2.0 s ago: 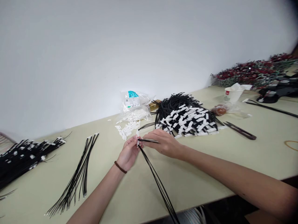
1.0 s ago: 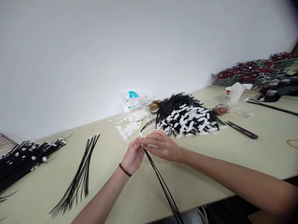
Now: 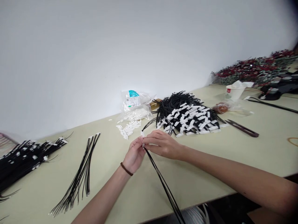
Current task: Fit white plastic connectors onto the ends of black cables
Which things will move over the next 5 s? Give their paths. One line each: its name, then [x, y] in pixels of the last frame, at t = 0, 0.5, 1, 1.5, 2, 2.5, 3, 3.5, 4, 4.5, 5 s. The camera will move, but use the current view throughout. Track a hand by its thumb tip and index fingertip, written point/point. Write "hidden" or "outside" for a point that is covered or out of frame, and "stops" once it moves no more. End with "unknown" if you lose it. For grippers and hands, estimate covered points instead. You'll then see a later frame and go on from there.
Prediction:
black cable bundle with white connectors: [150, 156] [150, 156] [150, 156] [151, 139] [152, 143] [152, 144] [152, 144] [152, 145] [155, 150] [150, 154] [151, 154]
left hand: [144, 137]/[145, 140] [145, 138]/[146, 140] [144, 137]/[144, 140] [142, 136]/[142, 138] [144, 138]/[144, 141] [144, 137]/[143, 141] [144, 138]/[143, 141] [144, 138]/[144, 142] [149, 140]/[149, 144] [145, 137]/[147, 141] [144, 137]/[146, 140]
right hand: [148, 147]/[147, 148] [147, 147]/[146, 148] [149, 148]/[144, 150] [175, 102]/[174, 106] [154, 134]/[153, 135] [155, 135]/[156, 137] [156, 134]/[156, 137] [157, 134]/[156, 139] [153, 138]/[158, 143] [150, 147]/[146, 149] [148, 148]/[144, 151]

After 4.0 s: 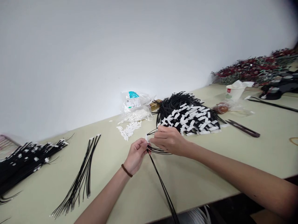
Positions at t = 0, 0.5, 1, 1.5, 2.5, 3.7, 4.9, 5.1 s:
black cable bundle with white connectors: [155, 151] [150, 155] [151, 156] [153, 141] [150, 144] [150, 146] [152, 140] [153, 141]
left hand: [149, 142]/[149, 146] [145, 139]/[147, 142] [144, 138]/[146, 141] [142, 138]/[143, 140] [142, 137]/[144, 140] [144, 138]/[146, 141] [140, 137]/[141, 139] [141, 137]/[142, 139]
right hand: [153, 140]/[158, 144] [150, 149]/[146, 151] [148, 150]/[144, 153] [171, 105]/[168, 103] [154, 136]/[154, 139] [152, 140]/[148, 140] [178, 101]/[178, 103] [181, 99]/[180, 100]

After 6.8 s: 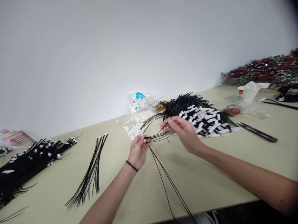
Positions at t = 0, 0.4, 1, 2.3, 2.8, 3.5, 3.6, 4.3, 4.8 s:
black cable bundle with white connectors: [156, 138] [158, 140] [159, 147] [160, 149] [158, 153] [160, 141] [160, 141] [158, 142] [158, 142]
left hand: [145, 135]/[145, 137] [146, 136]/[146, 138] [152, 139]/[152, 143] [155, 140]/[156, 144] [151, 138]/[152, 140] [148, 136]/[149, 139] [148, 136]/[149, 139] [149, 137]/[150, 140] [150, 138]/[150, 141]
right hand: [169, 121]/[166, 125] [185, 105]/[182, 103] [161, 139]/[163, 143] [161, 140]/[161, 143] [156, 153]/[154, 155] [175, 113]/[173, 117] [181, 106]/[178, 107] [161, 136]/[162, 139] [161, 136]/[162, 140]

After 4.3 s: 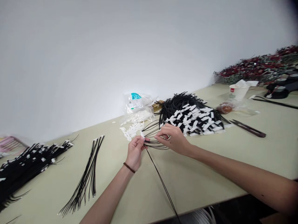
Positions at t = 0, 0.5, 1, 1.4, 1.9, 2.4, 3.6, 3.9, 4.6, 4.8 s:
black cable bundle with white connectors: [154, 142] [154, 143] [154, 144] [155, 147] [156, 150] [160, 135] [155, 141] [155, 143] stops
left hand: [145, 138]/[146, 140] [146, 138]/[146, 141] [146, 139]/[147, 141] [148, 139]/[149, 143] [151, 141]/[152, 145] [146, 138]/[147, 141] [144, 137]/[145, 140] [145, 138]/[146, 140] [146, 139]/[147, 142] [147, 139]/[148, 142]
right hand: [156, 136]/[158, 139] [156, 136]/[157, 140] [157, 136]/[158, 141] [157, 139]/[158, 143] [154, 141]/[156, 143] [152, 154]/[149, 153] [162, 128]/[156, 129] [158, 136]/[157, 138] [157, 137]/[156, 139] [157, 138]/[156, 140]

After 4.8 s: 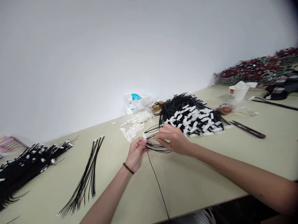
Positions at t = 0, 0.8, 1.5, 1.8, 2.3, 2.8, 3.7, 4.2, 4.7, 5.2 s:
right hand: [157, 139]/[156, 141] [156, 140]/[157, 144] [155, 143]/[153, 143] [156, 143]/[153, 143] [156, 143]/[152, 145] [155, 143]/[152, 145] [155, 144]/[153, 145] [155, 144]/[153, 145] [155, 145]/[154, 146] [156, 141]/[156, 142]

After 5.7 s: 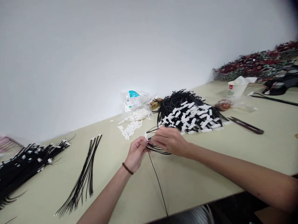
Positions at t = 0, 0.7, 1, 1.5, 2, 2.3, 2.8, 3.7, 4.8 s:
black cable bundle with white connectors: [156, 147] [155, 147] [154, 143] [151, 135] [154, 133] [151, 135] [152, 135] [153, 139] [145, 102]
left hand: [149, 140]/[150, 143] [149, 139]/[150, 143] [146, 137]/[148, 140] [142, 136]/[142, 137] [141, 136]/[142, 138] [144, 137]/[145, 139] [144, 137]/[145, 139] [146, 139]/[148, 141] [125, 131]/[126, 130]
right hand: [153, 141]/[155, 143] [154, 140]/[156, 143] [155, 137]/[152, 138] [153, 131]/[152, 136] [162, 118]/[160, 121] [154, 137]/[157, 141] [154, 136]/[157, 141] [153, 137]/[152, 136] [181, 81]/[179, 91]

